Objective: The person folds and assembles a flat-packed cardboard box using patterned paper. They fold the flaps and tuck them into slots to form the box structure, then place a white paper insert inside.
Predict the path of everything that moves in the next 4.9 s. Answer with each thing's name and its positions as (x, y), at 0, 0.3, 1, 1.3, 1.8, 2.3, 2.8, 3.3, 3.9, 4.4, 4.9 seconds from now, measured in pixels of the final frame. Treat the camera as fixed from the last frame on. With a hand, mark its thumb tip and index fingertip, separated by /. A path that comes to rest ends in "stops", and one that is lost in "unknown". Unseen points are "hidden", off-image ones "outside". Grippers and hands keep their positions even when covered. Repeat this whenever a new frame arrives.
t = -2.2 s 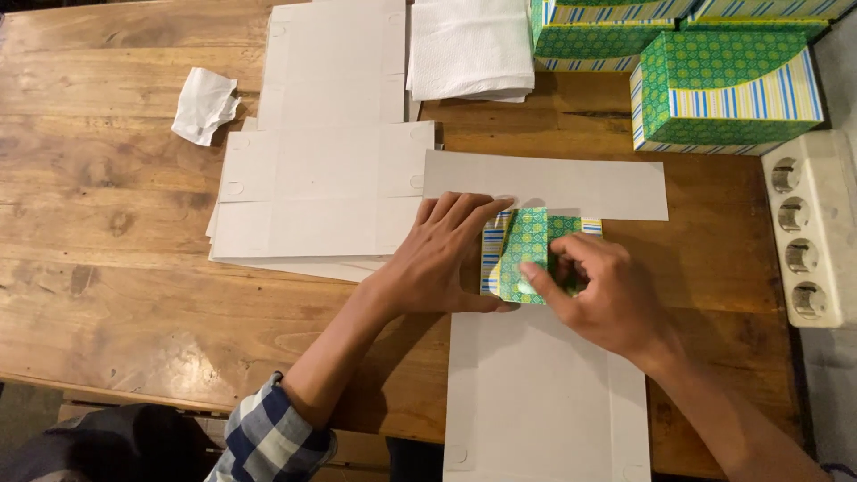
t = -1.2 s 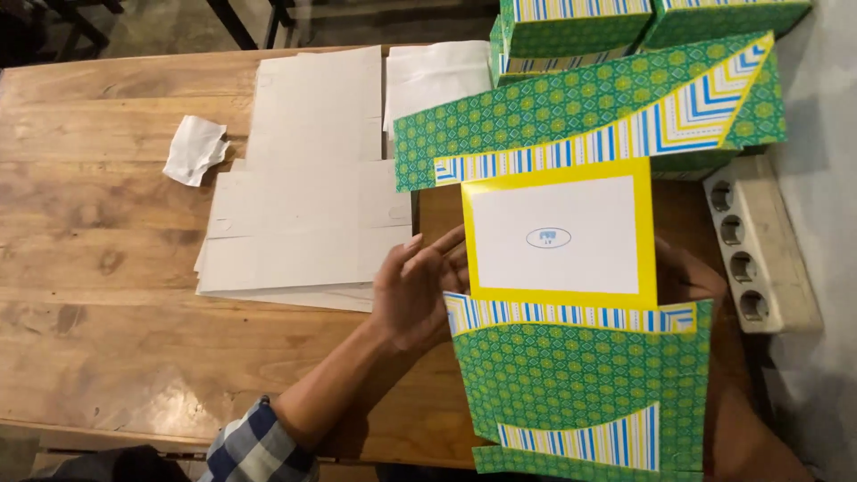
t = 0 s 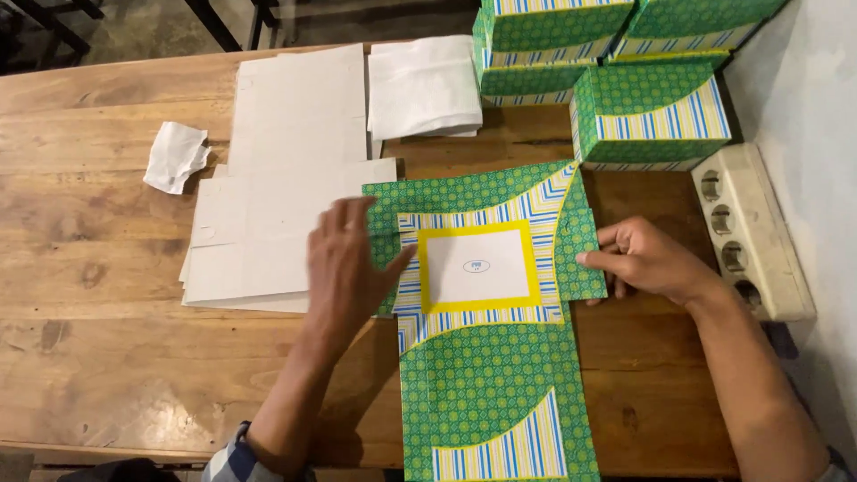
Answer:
left hand: (418, 251)/(383, 207) (522, 336)/(525, 263) (532, 346)/(535, 281) (527, 356)/(520, 290) (506, 308)/(510, 264) (504, 309)/(506, 273) (509, 309)/(505, 271) (505, 309)/(505, 271) (506, 308)/(504, 272) (507, 308)/(509, 271) (497, 312)/(505, 274)
right hand: (575, 260)/(570, 274) (576, 265)/(574, 280) (549, 254)/(547, 272) (531, 279)/(530, 256) (520, 286)/(521, 252) (534, 234)/(540, 220) (535, 254)/(538, 217) (538, 278)/(535, 217) (535, 309)/(531, 224) (537, 314)/(533, 228) (540, 243)/(537, 213)

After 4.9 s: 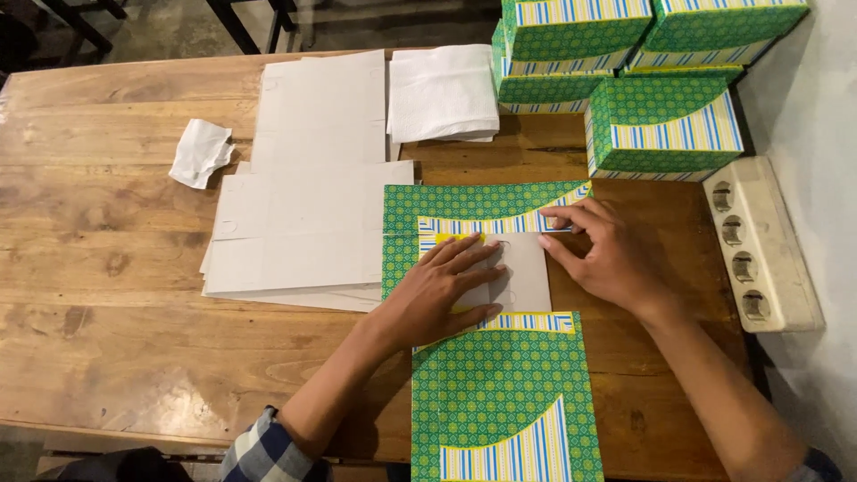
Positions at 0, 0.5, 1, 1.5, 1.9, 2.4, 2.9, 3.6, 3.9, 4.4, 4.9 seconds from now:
green patterned cardboard box blank: (497, 324) (492, 324) (500, 321) (505, 322) (503, 319) (525, 326) (520, 330) (516, 334) (517, 334) (524, 336) (524, 338)
left hand: (496, 311)/(506, 274) (487, 310)/(496, 272) (416, 279)/(370, 227) (423, 279)/(388, 238) (427, 282)/(387, 231) (440, 280)/(407, 215) (431, 256)/(409, 202) (479, 275)/(455, 238) (489, 277)/(458, 241) (492, 283)/(461, 271) (463, 248)/(463, 230)
right hand: (542, 244)/(539, 214) (536, 269)/(534, 221) (514, 295)/(498, 257) (580, 263)/(584, 269) (579, 257)/(588, 262) (511, 293)/(494, 270) (482, 308)/(468, 276) (529, 240)/(507, 215) (518, 247)/(503, 214) (485, 280)/(470, 261) (483, 291)/(476, 267)

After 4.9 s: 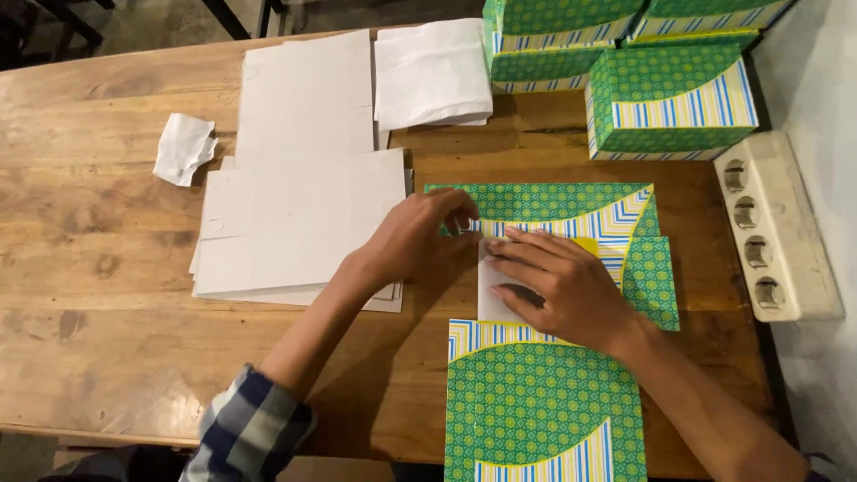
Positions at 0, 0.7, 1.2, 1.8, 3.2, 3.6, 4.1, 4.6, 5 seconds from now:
left hand: (472, 242)/(472, 224) (479, 270)/(484, 215) (480, 289)/(487, 213) (483, 300)/(490, 210) (486, 251)/(486, 202) (479, 273)/(489, 204) (482, 300)/(493, 205) (485, 327)/(497, 203) (485, 272)/(493, 198)

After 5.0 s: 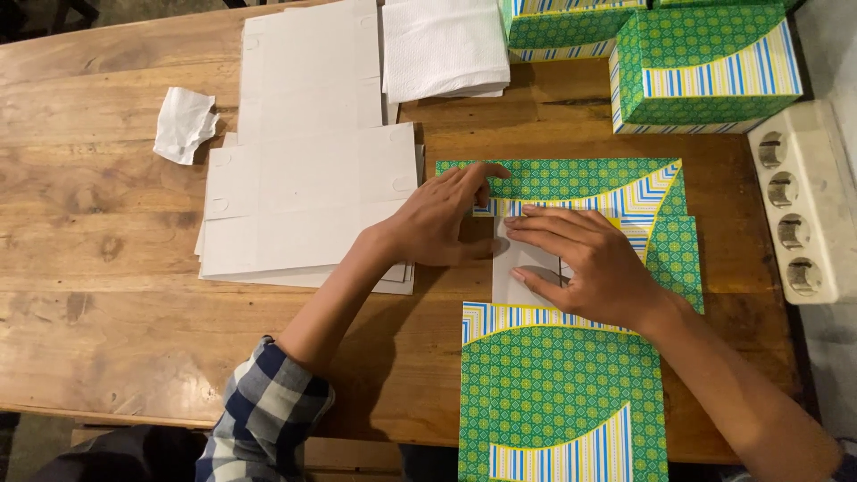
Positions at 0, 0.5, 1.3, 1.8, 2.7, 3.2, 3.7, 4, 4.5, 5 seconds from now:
green patterned cardboard box blank: (556, 319) (555, 319) (552, 318) (533, 305) (370, 265) (535, 344) (532, 362) (532, 365) (534, 364) (531, 348)
left hand: (495, 251)/(504, 175) (494, 226)/(502, 173) (488, 281)/(501, 174) (505, 316)/(482, 193) (240, 272)/(239, 255) outside (582, 436)/(570, 382) (588, 434)/(581, 359) (613, 478)/(607, 361) (604, 472)/(612, 324)
right hand: (514, 273)/(509, 238) (515, 273)/(509, 239) (531, 246)/(514, 225) (589, 183)/(573, 175) (559, 290)/(545, 299) (653, 225)/(652, 227) (706, 173)/(590, 235) (693, 183)/(581, 243) (683, 158)/(615, 204) (679, 208)/(698, 273)

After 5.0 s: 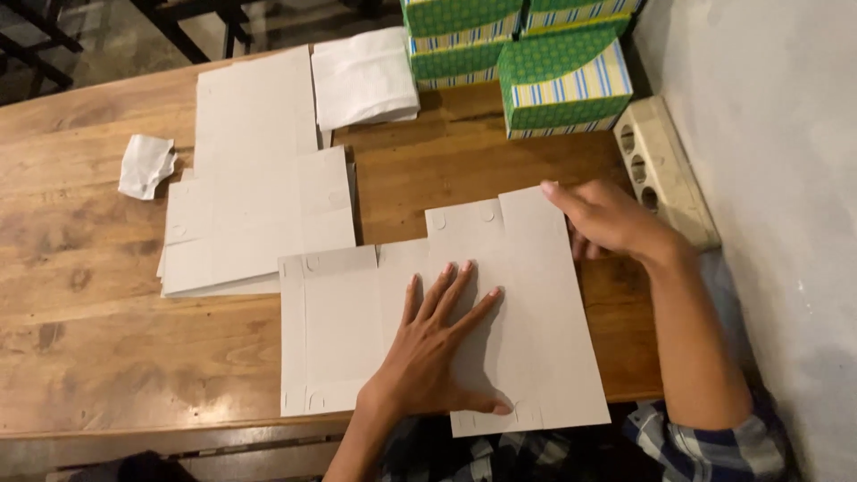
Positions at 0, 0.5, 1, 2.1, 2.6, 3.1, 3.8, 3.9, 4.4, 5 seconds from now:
green patterned cardboard box blank: (439, 319) (437, 313) (421, 319) (409, 312) stops
left hand: (507, 417)/(499, 288) (506, 414)/(505, 293) (502, 416)/(505, 296) (497, 343)/(494, 274) (512, 344)/(493, 271) (510, 343)/(488, 271) (490, 321)/(489, 270) stops
right hand: (545, 188)/(571, 241) (579, 333)/(574, 309) (562, 353)/(529, 306) (519, 345)/(501, 316) (511, 300)/(520, 296) (499, 248)/(525, 255) (509, 298)/(532, 292) (511, 307)/(534, 301) (517, 344)/(542, 333) (516, 334)/(537, 326)

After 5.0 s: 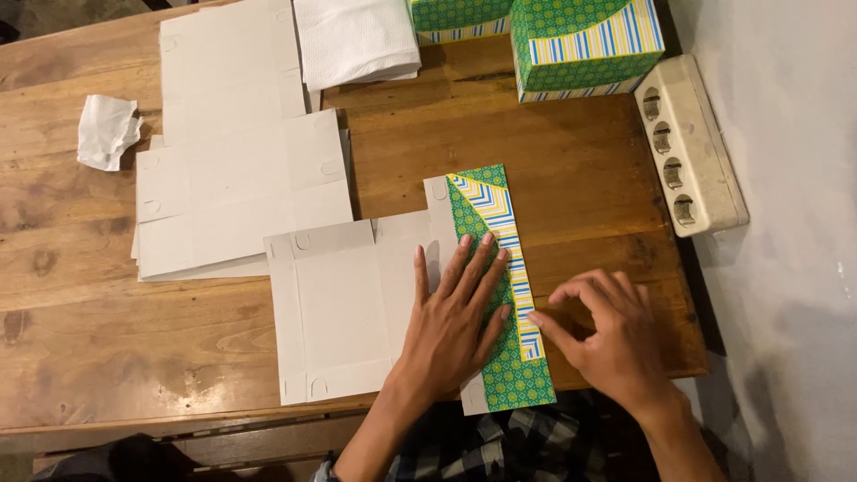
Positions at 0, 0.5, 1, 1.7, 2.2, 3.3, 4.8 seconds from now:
green patterned cardboard box blank: (412, 301) (410, 300) (410, 301) (416, 311) (413, 317) (510, 291) (430, 286)
left hand: (510, 308)/(505, 250) (505, 308)/(506, 252) (503, 310)/(505, 253) (506, 319)/(501, 265) (413, 436)/(378, 350) (159, 368)/(130, 376) (517, 344)/(515, 275)
right hand: (533, 318)/(556, 310) (518, 233)/(536, 219) (519, 262)/(534, 241) (537, 346)/(540, 319) (537, 318)/(462, 297) (621, 284)/(643, 275) (595, 260)/(557, 247)

